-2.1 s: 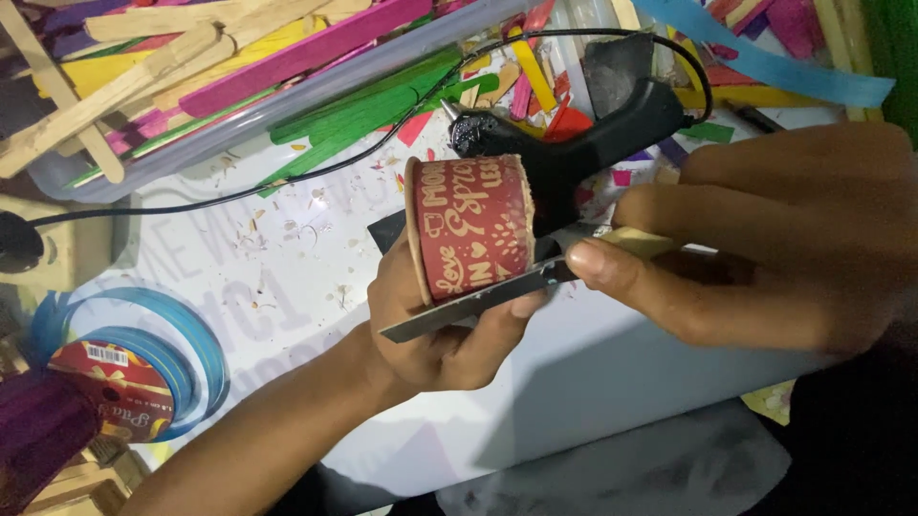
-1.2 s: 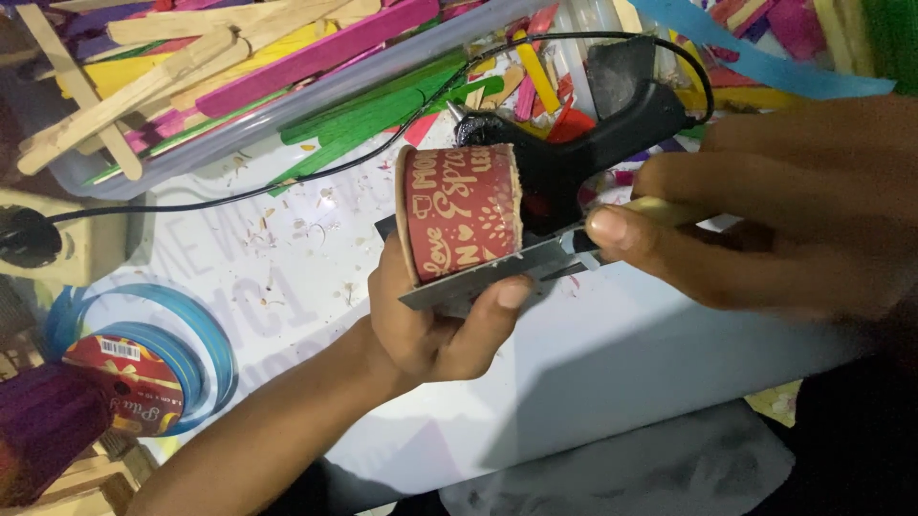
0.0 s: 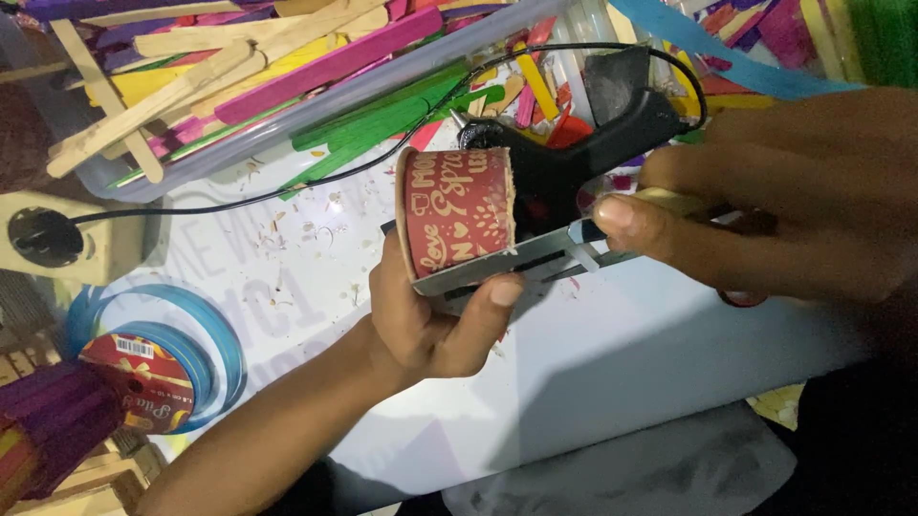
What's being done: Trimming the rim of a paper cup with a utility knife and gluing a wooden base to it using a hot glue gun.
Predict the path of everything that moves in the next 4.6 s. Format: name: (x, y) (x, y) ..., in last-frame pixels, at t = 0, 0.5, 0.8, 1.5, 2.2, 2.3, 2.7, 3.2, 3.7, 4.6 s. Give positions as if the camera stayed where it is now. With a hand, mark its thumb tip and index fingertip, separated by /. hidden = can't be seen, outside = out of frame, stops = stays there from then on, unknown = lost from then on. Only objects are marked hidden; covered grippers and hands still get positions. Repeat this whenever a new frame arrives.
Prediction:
red printed paper cup with wooden base: (455, 212) (457, 209) (456, 208) (471, 231) (437, 194) (438, 195) (457, 201) (468, 198) (466, 203) (466, 212)
yellow utility knife: (624, 215) (631, 209) (633, 205) (638, 186) (609, 222) (618, 218) (611, 228) (615, 227) (620, 227) hidden
left hand: (500, 290)/(455, 253) (500, 288)/(459, 250) (499, 285)/(464, 246) (500, 310)/(454, 268) (480, 268)/(443, 235) (482, 273)/(444, 239) (498, 278)/(477, 251) (503, 271)/(484, 251) (501, 279)/(477, 251) (494, 292)/(461, 255)
right hand: (668, 246)/(632, 227) (631, 229)/(690, 263) (666, 242)/(636, 207) (664, 223)/(631, 158) (671, 252)/(609, 224) (658, 243)/(585, 239) (621, 254)/(576, 254) (627, 256)/(579, 254) (666, 253)/(581, 253) (729, 94)/(719, 79)

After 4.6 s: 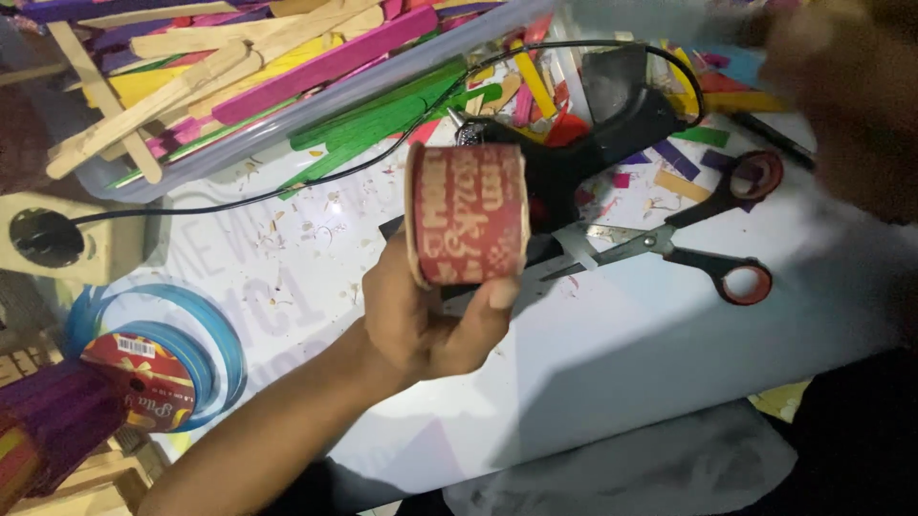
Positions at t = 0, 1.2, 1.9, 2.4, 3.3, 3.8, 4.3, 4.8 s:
red printed paper cup with wooden base: (468, 215) (470, 209) (456, 212) (467, 220) (457, 227) (463, 250) (505, 262) (516, 287)
yellow utility knife: hidden (610, 228) (624, 219) (602, 248) (625, 211) (671, 112) (719, 84) (621, 217)
left hand: (494, 295)/(463, 258) (501, 282)/(467, 265) (493, 290)/(471, 267) (519, 290)/(484, 271) (512, 299)/(471, 274) (488, 325)/(451, 277) (567, 300)/(475, 316) (546, 268)/(515, 163)
right hand: (732, 97)/(722, 82) (643, 249)/(575, 256) (691, 243)/(606, 240) (611, 272)/(567, 274) (647, 230)/(604, 230) (698, 127)/(677, 93) (695, 108)/(646, 148) (638, 236)/(595, 171)

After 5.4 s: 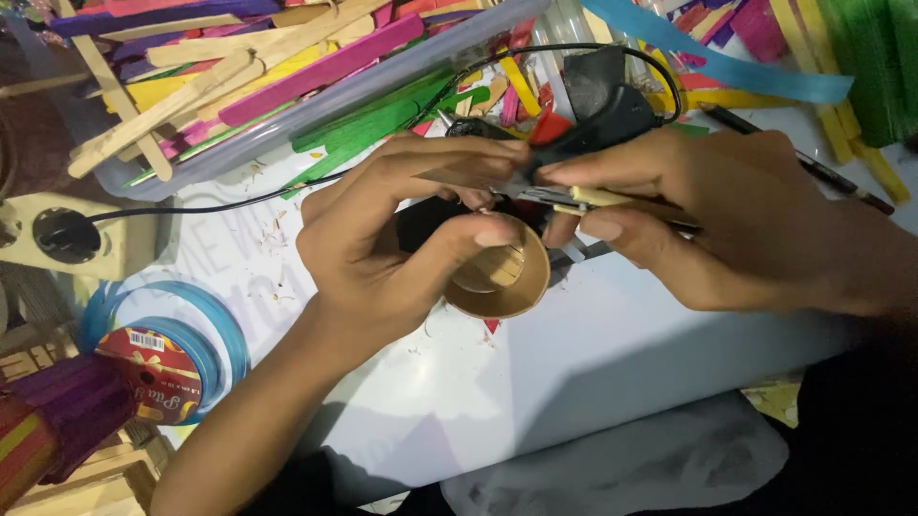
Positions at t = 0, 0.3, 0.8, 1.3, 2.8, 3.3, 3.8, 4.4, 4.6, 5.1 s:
red printed paper cup with wooden base: (496, 269) (496, 269) (496, 269) (496, 269) (496, 269) (496, 269) (496, 269) (496, 269) (496, 269) (485, 239)
yellow utility knife: (595, 201) (585, 205) (628, 129) (711, 126) (750, 82) (685, 134) (704, 89) (728, 37) (796, 11) (746, 13)
left hand: (513, 217)/(485, 194) (509, 204)/(501, 180) (422, 142)/(437, 162) outside (412, 49)/outside (583, 109)/(563, 108) outside (460, 26)/(460, 10) (487, 96)/(462, 152) (514, 274)/(496, 281)
right hand: (602, 223)/(561, 164) (591, 228)/(557, 164) (647, 146)/(615, 89) (691, 149)/(681, 187) (707, 99)/(632, 157) (651, 163)/(608, 112) (872, 96)/(823, 138) (701, 96)/(697, 16) (770, 53)/outside (714, 44)/(669, 77)

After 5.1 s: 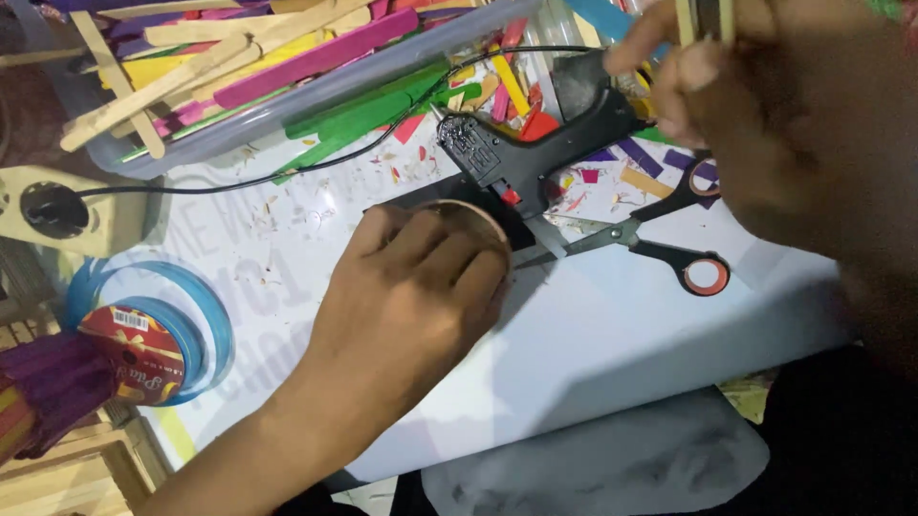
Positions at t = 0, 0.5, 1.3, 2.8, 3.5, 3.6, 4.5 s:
red printed paper cup with wooden base: (470, 229) (330, 170) (490, 218) (383, 252) (392, 256) (413, 214) (395, 276)
yellow utility knife: (706, 22) (551, 278) (583, 320) stops
red craft stick: hidden hidden hidden hidden (565, 115) (573, 153) (574, 228)
left hand: (497, 264)/(479, 270) (257, 217)/(248, 144) (489, 288)/(494, 93) (399, 305)/(386, 205) (407, 302)/(379, 123) (424, 279)/(382, 101) (429, 232)/(340, 229)
right hand: (683, 51)/(646, 82) (561, 313)/(527, 236) (512, 279)/(540, 229) unknown

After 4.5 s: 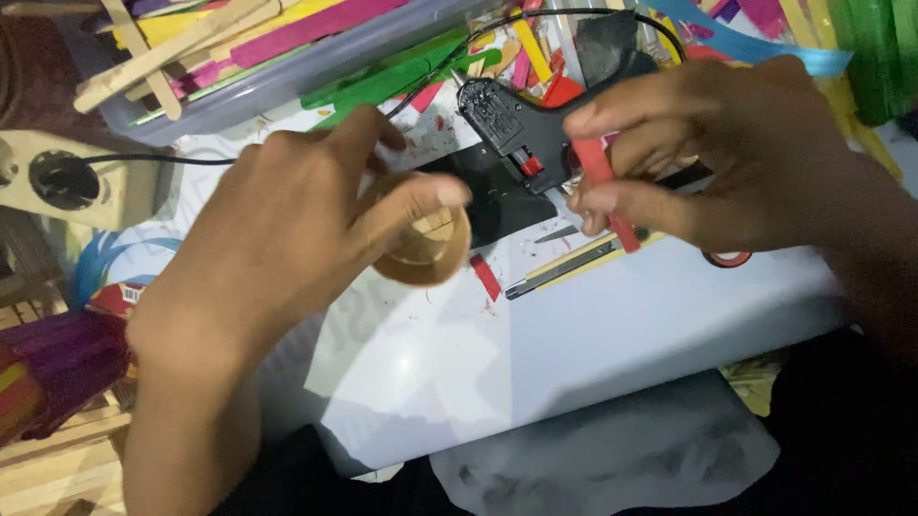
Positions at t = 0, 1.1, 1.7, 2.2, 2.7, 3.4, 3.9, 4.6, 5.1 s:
red printed paper cup with wooden base: (420, 236) (563, 227) (595, 165) (538, 136) (532, 113) (531, 128) (525, 128) (528, 128) (464, 106)
red craft stick: (602, 189) (682, 206) (729, 148) (759, 113) (662, 140) (576, 186) (574, 189) (574, 192) (605, 137)
left hand: (454, 192)/(360, 192) (526, 167)/(499, 132) (579, 248)/(567, 229) (515, 189)/(517, 166) (559, 196)/(498, 178) (563, 200)/(494, 185) (558, 197)/(483, 177) (557, 205)/(490, 175) (496, 163)/(429, 152)
right hand: (591, 186)/(590, 135) (571, 325)/(567, 124) (614, 283)/(630, 73) (719, 142)/(675, 119) (683, 142)/(636, 66) (582, 207)/(589, 184) (592, 203)/(598, 181) (600, 204)/(598, 190) (617, 153)/(644, 97)

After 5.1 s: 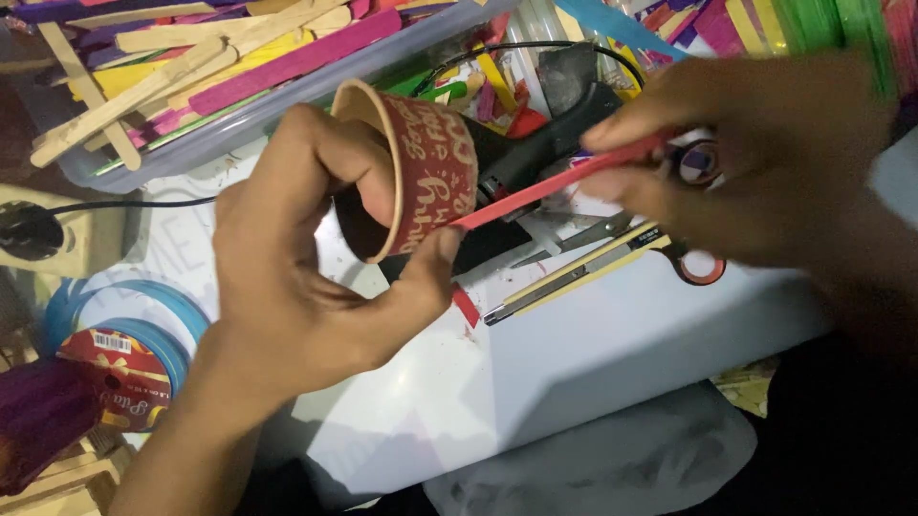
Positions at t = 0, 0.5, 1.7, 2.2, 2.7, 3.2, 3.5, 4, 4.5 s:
red printed paper cup with wooden base: (409, 172) (368, 214) hidden hidden hidden (362, 278) hidden hidden hidden
yellow utility knife: (581, 272) (581, 272) (718, 190) (731, 50) stops
black and red scissors: (614, 226) (614, 226) (614, 226) (614, 226) (717, 273) (525, 163) (510, 174) (528, 194) (526, 198)
red craft stick: (559, 182) (574, 215) (407, 192) (434, 213) (425, 205) (417, 176) (443, 179) (459, 184) (459, 183)
left hand: (448, 221)/(375, 220) (414, 270)/(381, 243) (407, 193)/(415, 178) (432, 222)/(429, 220) (424, 220)/(442, 184) (409, 205)/(442, 165) (430, 207)/(459, 168) (445, 211)/(474, 175) (436, 209)/(470, 178)
right hand: (579, 187)/(601, 135) (630, 134)/(609, 125) (766, 186)/(746, 140) (715, 255)/(662, 212) (816, 307)/(753, 242) (580, 286)/(535, 135) (577, 308)/(509, 140) (584, 317)/(511, 147) (581, 319)/(505, 150)

